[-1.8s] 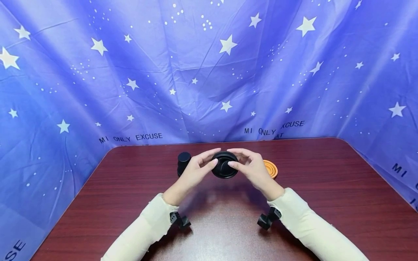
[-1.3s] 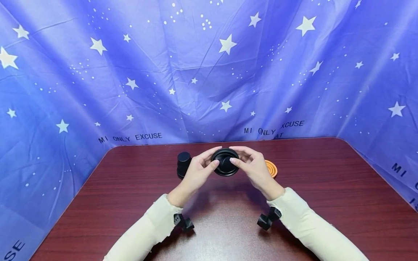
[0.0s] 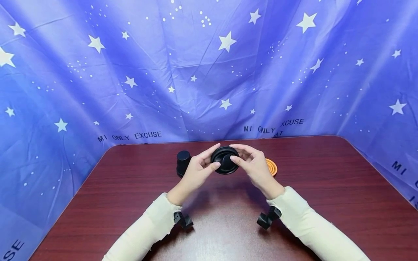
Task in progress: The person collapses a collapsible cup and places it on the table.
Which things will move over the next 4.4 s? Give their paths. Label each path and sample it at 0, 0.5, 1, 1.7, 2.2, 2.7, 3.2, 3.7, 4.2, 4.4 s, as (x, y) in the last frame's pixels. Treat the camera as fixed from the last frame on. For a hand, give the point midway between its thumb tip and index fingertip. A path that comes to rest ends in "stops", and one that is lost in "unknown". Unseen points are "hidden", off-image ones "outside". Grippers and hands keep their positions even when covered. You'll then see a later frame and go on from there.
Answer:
left hand: (224, 154) (223, 153) (223, 153) (222, 159) (221, 161) (220, 163) (218, 155) (223, 161) (219, 161) (214, 159)
right hand: (233, 152) (234, 152) (233, 153) (229, 160) (229, 157) (229, 156) (230, 156) (229, 160) (223, 161) (221, 162)

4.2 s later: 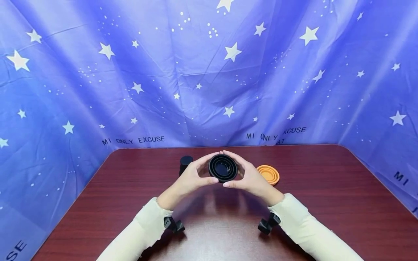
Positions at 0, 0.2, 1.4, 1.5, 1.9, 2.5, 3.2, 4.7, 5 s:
black collapsible cup: (223, 168) (217, 167) (228, 176) (228, 176) (229, 175) (231, 178) stops
black collapsible cup: (185, 165) (185, 165) (185, 165) (185, 165) (190, 170) (192, 170) (207, 171) (216, 177) (215, 181)
left hand: (222, 167) (218, 165) (191, 157) (192, 158) (192, 161) (194, 161) (208, 165) (217, 164) (218, 170)
right hand: (226, 168) (224, 168) (231, 175) (232, 175) (233, 175) (235, 170) (226, 169) stops

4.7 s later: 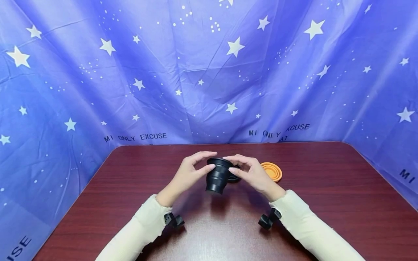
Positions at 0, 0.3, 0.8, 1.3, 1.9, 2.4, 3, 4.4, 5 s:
black collapsible cup: (218, 175) (218, 178) (222, 177) (227, 170) (225, 168) (225, 177) (227, 171) (225, 177) (226, 171)

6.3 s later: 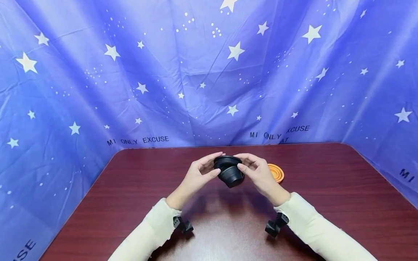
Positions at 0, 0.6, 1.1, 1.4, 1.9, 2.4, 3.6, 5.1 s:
right hand: (237, 163) (232, 165) (228, 169) (230, 167) (235, 161) stops

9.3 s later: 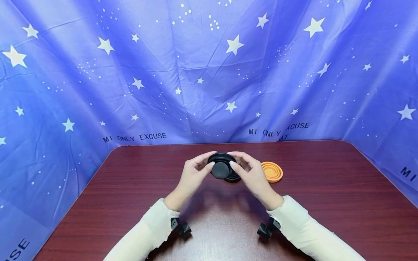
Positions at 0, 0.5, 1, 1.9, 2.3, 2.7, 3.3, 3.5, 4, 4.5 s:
right hand: (231, 160) (227, 168) (231, 161) (227, 166) (227, 165) (233, 158) (228, 165) (227, 167) (233, 159) (230, 162)

